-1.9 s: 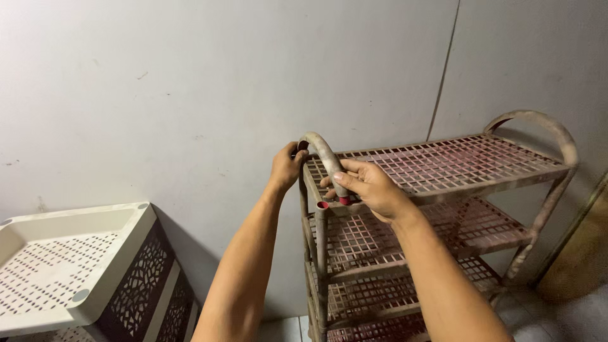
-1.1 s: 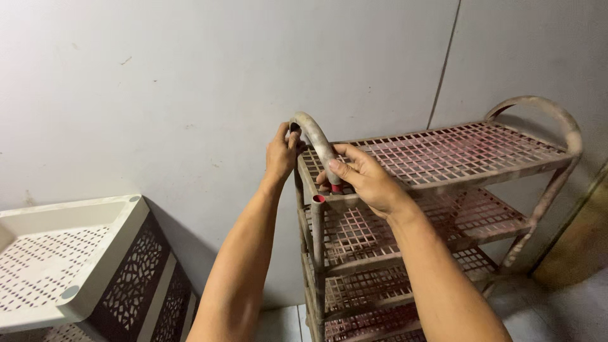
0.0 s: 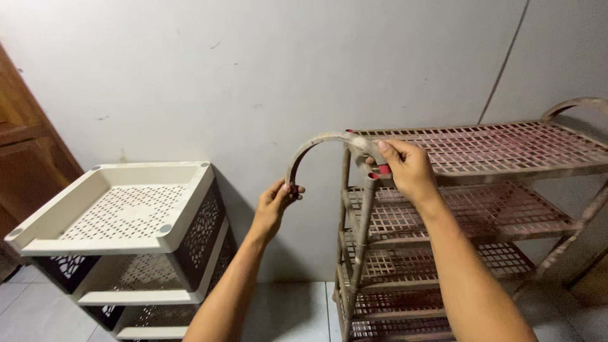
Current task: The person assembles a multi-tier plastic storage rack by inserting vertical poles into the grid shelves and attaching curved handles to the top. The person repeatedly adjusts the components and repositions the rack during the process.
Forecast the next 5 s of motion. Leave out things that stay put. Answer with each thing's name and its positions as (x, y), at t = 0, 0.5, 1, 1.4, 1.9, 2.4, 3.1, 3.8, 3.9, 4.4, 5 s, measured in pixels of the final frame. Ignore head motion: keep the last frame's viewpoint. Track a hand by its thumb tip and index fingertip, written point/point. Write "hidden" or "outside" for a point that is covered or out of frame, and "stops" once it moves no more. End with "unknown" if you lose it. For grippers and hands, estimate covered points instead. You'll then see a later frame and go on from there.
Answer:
curved dusty plastic handle: (330, 137) (281, 215) (258, 270) (259, 281) (257, 284) (260, 276) (258, 284) (257, 284) (264, 280) (264, 280) hidden
left hand: (287, 184)/(298, 179) (257, 231)/(260, 221) (255, 257)/(268, 260) (268, 278)/(271, 284) (266, 294)/(269, 297) (271, 313)/(272, 316) (269, 332)/(270, 336) (274, 327)/(257, 325) (276, 312)/(262, 310) (319, 223)/(319, 217) (437, 216)/(444, 189)
right hand: (379, 144)/(372, 141) (322, 243)/(316, 240) (292, 295)/(294, 286) (299, 305)/(300, 295) (296, 319)/(295, 318) (286, 324)/(285, 326) (276, 333)/(277, 336) (281, 336)/(282, 335) (284, 328)/(283, 327) (318, 301)/(313, 297) (489, 246)/(486, 237)

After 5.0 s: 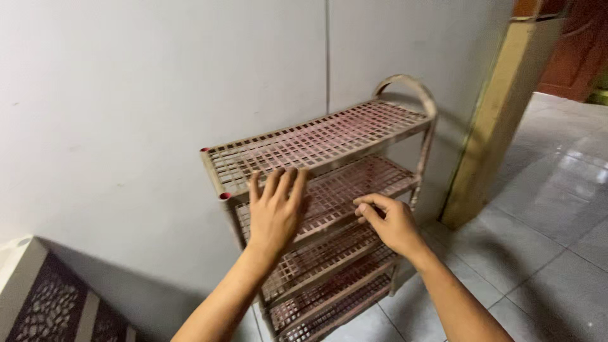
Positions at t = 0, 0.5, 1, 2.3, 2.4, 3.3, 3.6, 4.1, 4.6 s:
curved dusty plastic handle: (409, 81) (409, 81) (409, 81) (409, 90) (410, 94) (410, 87) (408, 90) (418, 90) (419, 86)
dusty red grid shelf: (318, 143) (318, 143) (326, 145) (308, 158) (307, 157) (300, 158) (298, 159) (306, 159) (304, 159)
dusty multi-tier plastic rack: (328, 223) (328, 223) (331, 228) (317, 229) (317, 225) (313, 221) (310, 221) (316, 216) (318, 220)
left hand: (306, 196)/(302, 167) (278, 193)/(288, 166) (270, 189)/(282, 167) (397, 147)/(407, 140) (395, 148)/(407, 137) (391, 155)/(390, 157) (392, 155)/(393, 156) (392, 150)/(404, 138) (395, 149)/(407, 140)
right hand: (361, 207)/(358, 200) (410, 182)/(409, 176) (432, 152)/(432, 149) (432, 118)/(441, 117) (432, 118)/(441, 116) (412, 92)/(425, 86) (412, 92)/(423, 93) (426, 93)/(430, 86) (428, 88)/(422, 80)

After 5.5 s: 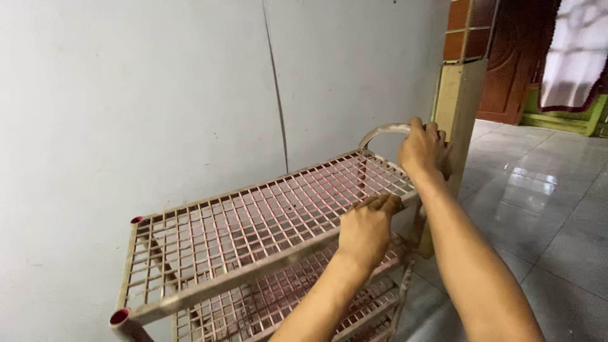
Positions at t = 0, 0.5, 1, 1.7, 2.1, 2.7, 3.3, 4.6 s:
curved dusty plastic handle: (407, 128) (466, 140) (495, 147) (509, 145) (513, 119) (497, 153) (449, 150) outside
dusty red grid shelf: (271, 220) (302, 257) (320, 270) (318, 261) (315, 251) (298, 230) (285, 208) (308, 165)
dusty multi-tier plastic rack: (290, 290) (319, 323) (333, 314) (331, 306) (320, 305) (314, 312) (304, 319) (326, 266)
left hand: (386, 217)/(396, 198) (435, 256)/(446, 223) (470, 288)/(476, 252) (470, 289)/(478, 256) (459, 276)/(460, 243) (400, 247)/(402, 221) (318, 247)/(327, 214) outside
right hand: (411, 139)/(412, 122) (414, 153)/(417, 132) (422, 152)/(417, 150) (429, 159)/(421, 153) (440, 143)/(423, 146) (403, 166)/(400, 159) (372, 210)/(356, 202) outside

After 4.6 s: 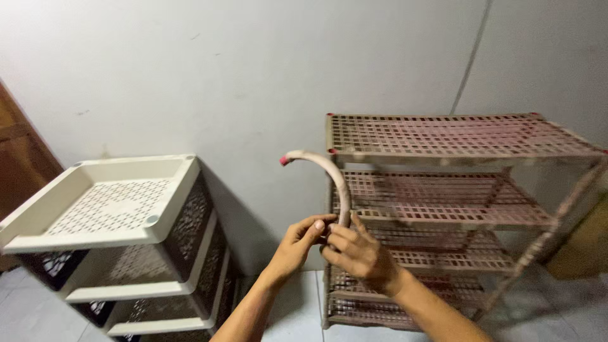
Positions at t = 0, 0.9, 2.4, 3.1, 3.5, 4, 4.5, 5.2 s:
curved dusty plastic handle: (334, 173) (264, 261) (251, 291) (255, 282) stops
left hand: (321, 225)/(335, 220) (281, 290)/(278, 295) (274, 326)/(265, 320) (287, 274)/(285, 272) (309, 215)/(313, 215) (332, 158)/(332, 158) (332, 160)/(331, 158) (336, 159)/(343, 161)
right hand: (332, 255)/(325, 251) (280, 301)/(285, 293) (268, 324)/(268, 321) (296, 320)/(298, 320) (316, 284)/(318, 282) (349, 170)/(352, 162) (343, 162)/(332, 144) (350, 158)/(338, 138)

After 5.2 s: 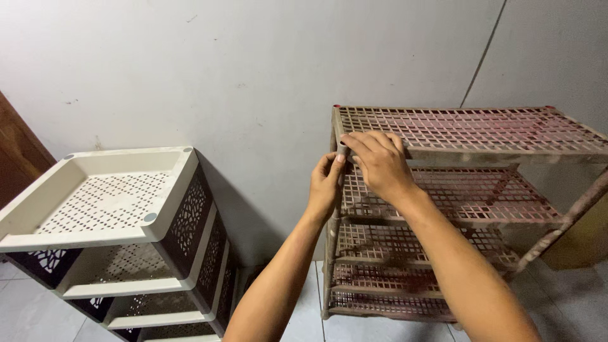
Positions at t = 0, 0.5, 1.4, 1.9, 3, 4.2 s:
dusty red grid shelf: (467, 131) (456, 130) (455, 138) (448, 141) (457, 132) (467, 134)
left hand: (340, 156)/(346, 158) (339, 170)/(346, 166) (322, 122)/(331, 118) (321, 119)/(331, 118) (319, 131)/(320, 129) (344, 152)/(336, 136)
right hand: (356, 156)/(344, 136) (355, 172)/(344, 149) (335, 120)/(336, 114) (334, 116)/(334, 108) (363, 149)/(346, 136) (404, 171)/(410, 149)

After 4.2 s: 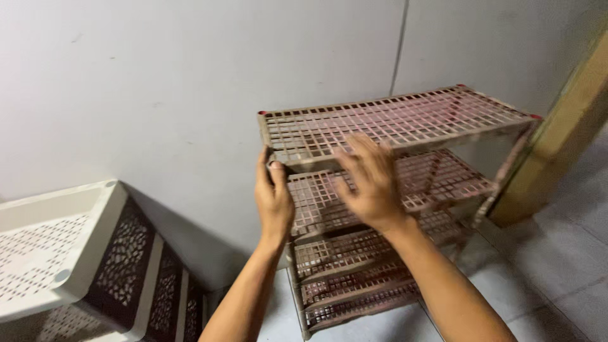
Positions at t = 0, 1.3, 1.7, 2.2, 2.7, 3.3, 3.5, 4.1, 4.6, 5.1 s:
dusty red grid shelf: (394, 126) (380, 138) (370, 140) (371, 137) (374, 136) (367, 137) (370, 138) (366, 136) (367, 132) (374, 125)
left hand: (276, 164)/(269, 148) (246, 165)/(247, 150) (242, 165)/(243, 153) (242, 164)/(244, 151) (237, 152)/(242, 152) (238, 152)/(244, 144) (242, 151)/(246, 142) (242, 153)/(245, 145) (240, 154)/(244, 146) (225, 153)/(231, 143)
right hand: (341, 174)/(341, 151) (522, 175)/(513, 166) (531, 149)/(513, 148) (533, 140)/(510, 144) (537, 135)/(511, 141) (497, 175)/(498, 169) (463, 158)/(463, 156) (448, 125)/(448, 124) (455, 115)/(454, 112) (478, 101)/(474, 96)

